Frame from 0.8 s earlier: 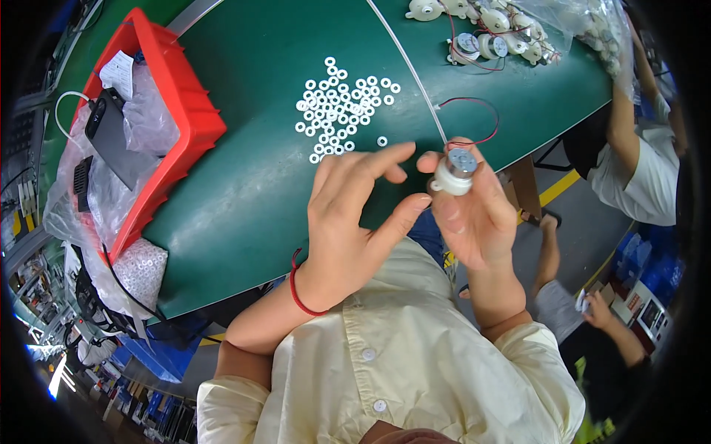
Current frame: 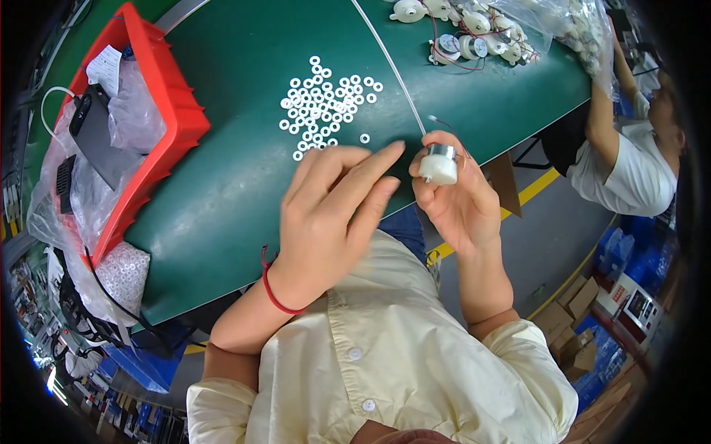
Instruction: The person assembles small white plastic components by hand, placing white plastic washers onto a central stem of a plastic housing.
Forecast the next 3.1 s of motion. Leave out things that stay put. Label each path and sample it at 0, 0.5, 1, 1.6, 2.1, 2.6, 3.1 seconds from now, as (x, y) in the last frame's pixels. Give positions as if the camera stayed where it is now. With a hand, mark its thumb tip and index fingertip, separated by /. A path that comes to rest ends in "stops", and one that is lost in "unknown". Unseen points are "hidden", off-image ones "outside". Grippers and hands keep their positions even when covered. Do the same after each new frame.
small motor with white plastic housing and wires: (439, 165) (414, 142) (409, 140) (404, 142) (410, 150) (411, 147) (393, 146)
left hand: (382, 185)/(396, 151) (368, 176)/(368, 151) (370, 188)/(372, 152) (368, 201)/(375, 158) (375, 207)/(378, 151) (376, 211)/(375, 158) (377, 211)/(374, 164)
right hand: (466, 163)/(427, 135) (421, 155)/(421, 122) (410, 151)/(414, 120) (408, 154)/(414, 123) (414, 163)/(411, 135) (414, 160)/(413, 133) (413, 160)/(385, 133)

